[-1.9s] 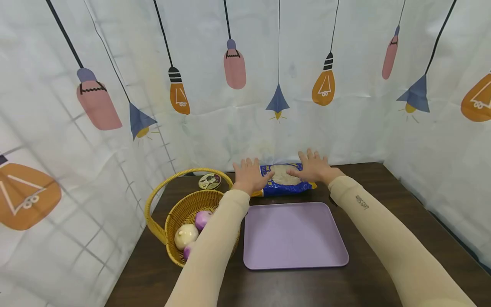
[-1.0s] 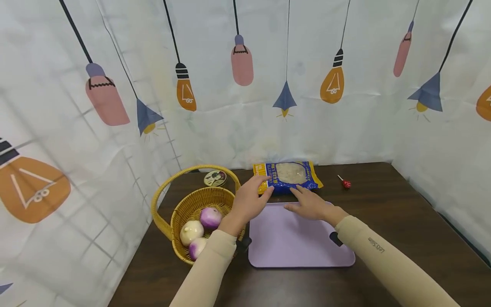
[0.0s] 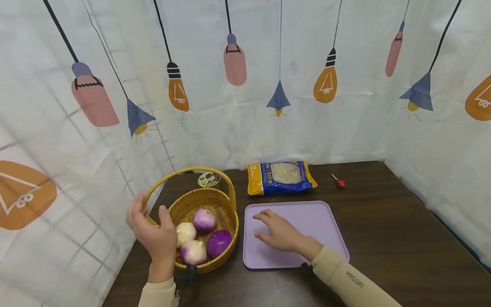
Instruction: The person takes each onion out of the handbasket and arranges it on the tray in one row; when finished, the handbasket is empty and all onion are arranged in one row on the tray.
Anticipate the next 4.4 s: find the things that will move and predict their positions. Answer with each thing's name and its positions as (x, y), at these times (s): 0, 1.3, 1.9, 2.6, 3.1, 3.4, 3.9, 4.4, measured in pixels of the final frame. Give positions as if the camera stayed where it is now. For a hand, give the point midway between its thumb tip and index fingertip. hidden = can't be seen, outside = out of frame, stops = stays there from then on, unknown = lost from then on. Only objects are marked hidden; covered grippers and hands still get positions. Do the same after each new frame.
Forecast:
dark purple onion: (219, 243) (219, 243) (219, 241) (220, 235) (238, 220) (248, 215) (260, 213) (259, 219)
left hand: (140, 204) (160, 213) stops
right hand: (246, 228) (215, 233) (209, 243) (208, 236) (226, 219) (238, 212) (252, 211) (253, 218)

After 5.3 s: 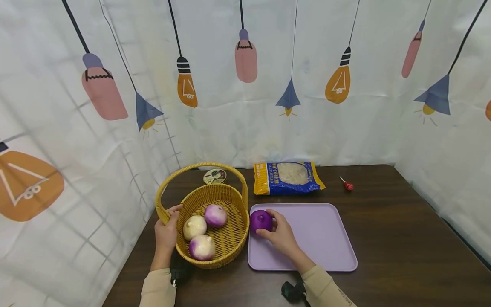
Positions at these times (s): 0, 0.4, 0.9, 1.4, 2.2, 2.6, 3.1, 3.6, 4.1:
right hand: (254, 222) (255, 223) (257, 223) (262, 213) (213, 228) (202, 232) (193, 241) (190, 251) (191, 249)

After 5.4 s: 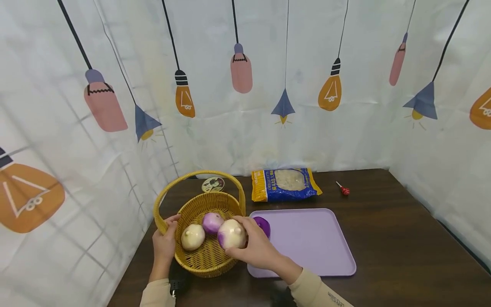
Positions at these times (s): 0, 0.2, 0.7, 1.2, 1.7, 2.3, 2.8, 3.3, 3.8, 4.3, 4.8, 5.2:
white onion with purple patch: (232, 235) (243, 233) (274, 216) (286, 219) (287, 224) (287, 226) (284, 226) stops
right hand: (220, 237) (233, 233) (267, 215) (279, 218) (280, 223) stops

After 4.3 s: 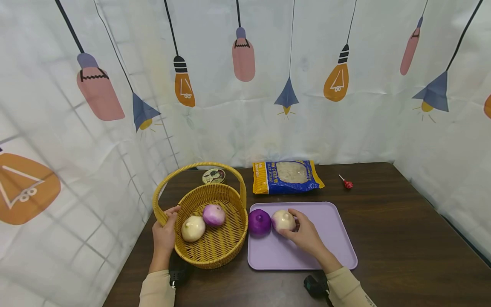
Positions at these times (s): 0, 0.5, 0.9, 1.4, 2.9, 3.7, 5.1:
right hand: (278, 222) (278, 221) (279, 219) (278, 213) (209, 219) (203, 215) (202, 224)

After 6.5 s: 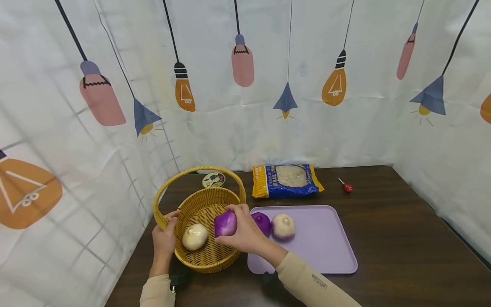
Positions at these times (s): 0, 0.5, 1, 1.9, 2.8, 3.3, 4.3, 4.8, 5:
purple onion with pale top: (227, 224) (238, 223) (258, 217) (294, 208) (316, 215) (315, 219) (313, 224) (310, 224) (309, 224)
right hand: (212, 225) (223, 224) (245, 217) (286, 207) (309, 213) (308, 218) (307, 225) stops

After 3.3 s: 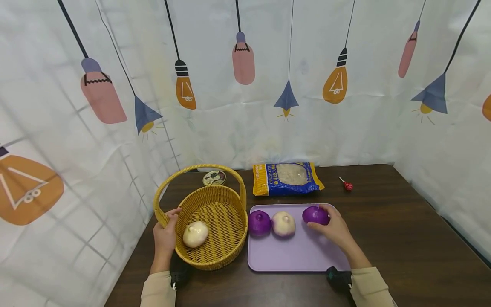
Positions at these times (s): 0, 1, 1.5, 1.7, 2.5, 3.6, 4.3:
right hand: (309, 216) (307, 224) (304, 224) (304, 224) (303, 225) (306, 207) (238, 227)

